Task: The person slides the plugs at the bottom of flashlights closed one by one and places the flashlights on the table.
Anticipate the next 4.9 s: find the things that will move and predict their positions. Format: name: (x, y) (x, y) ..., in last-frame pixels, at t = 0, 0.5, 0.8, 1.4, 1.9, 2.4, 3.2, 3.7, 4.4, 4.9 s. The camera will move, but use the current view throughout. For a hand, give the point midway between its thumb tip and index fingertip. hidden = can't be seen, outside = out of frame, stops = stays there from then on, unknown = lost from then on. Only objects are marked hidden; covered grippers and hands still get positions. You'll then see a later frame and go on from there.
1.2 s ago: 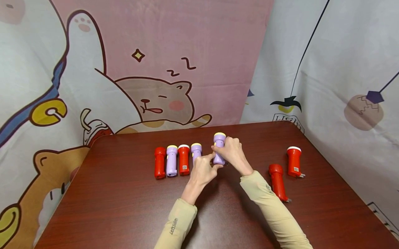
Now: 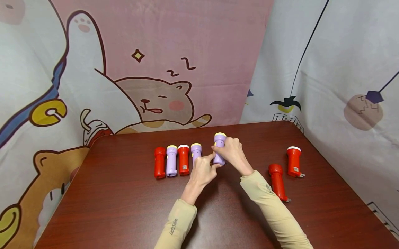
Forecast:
purple flashlight with yellow rim: (219, 149) (220, 149) (220, 150) (220, 150) (220, 151) (220, 152) (221, 155) (221, 157) (215, 156) (211, 157)
left hand: (220, 160) (220, 160) (220, 160) (219, 160) (219, 160) (219, 161) (207, 162) (200, 159) (200, 163) (200, 163)
right hand: (220, 148) (221, 148) (221, 148) (220, 148) (220, 149) (220, 151) (221, 153) (222, 155) (216, 155) (211, 156)

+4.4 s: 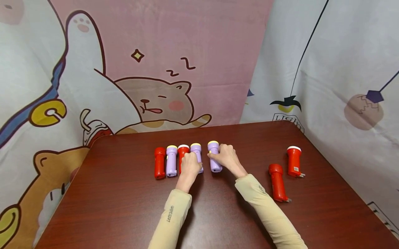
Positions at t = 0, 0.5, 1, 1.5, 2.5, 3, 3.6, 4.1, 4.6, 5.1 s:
right hand: (216, 155) (211, 156) (210, 156) (210, 155) (222, 156) (247, 155) (276, 168) (278, 176) (276, 177) (275, 173)

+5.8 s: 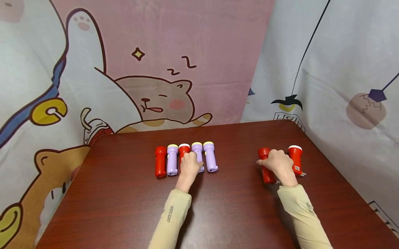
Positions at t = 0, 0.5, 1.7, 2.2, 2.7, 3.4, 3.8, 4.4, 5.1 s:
all-red flashlight: (267, 166) (262, 161) (240, 155) (236, 155) (234, 154) stops
left hand: (201, 162) (201, 162) (227, 159) (236, 165) (236, 165) (236, 165) (234, 164) stops
right hand: (268, 162) (263, 158) (241, 150) (237, 149) (235, 150) (235, 150) stops

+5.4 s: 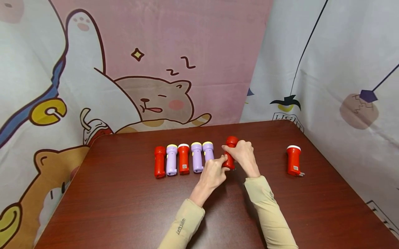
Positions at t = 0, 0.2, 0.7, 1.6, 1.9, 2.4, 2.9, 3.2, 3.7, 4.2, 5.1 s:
left hand: (230, 164) (230, 164) (230, 164) (229, 164) (229, 164) (228, 164) (229, 165) (224, 158) (214, 159) stops
right hand: (231, 149) (231, 150) (231, 150) (231, 150) (231, 150) (232, 151) (231, 151) (233, 150) (234, 152) (230, 153) (222, 151)

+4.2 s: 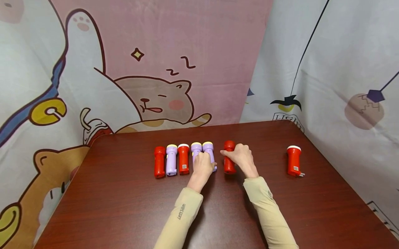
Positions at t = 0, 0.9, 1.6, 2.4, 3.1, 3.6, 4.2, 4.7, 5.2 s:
all-red flashlight: (229, 157) (222, 155) stops
right hand: (230, 154) (222, 151) (221, 151) (232, 148) (283, 145) (295, 153) (296, 159) (296, 159) (292, 158)

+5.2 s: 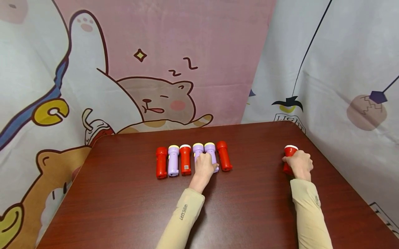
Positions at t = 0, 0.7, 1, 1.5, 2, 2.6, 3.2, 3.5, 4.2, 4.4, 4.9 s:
red flashlight with white rim: (289, 159) (276, 154) (270, 151) (259, 149) (247, 150) (239, 150) (234, 152) (235, 152) (233, 151) stops
left hand: (216, 164) (216, 164) (216, 164) (216, 163) (216, 164) (217, 163) (234, 166) (236, 166) (235, 166) (234, 165) (232, 166)
right hand: (294, 159) (279, 154) (273, 151) (261, 149) (250, 149) (241, 149) (236, 151) (235, 151) (234, 152) stops

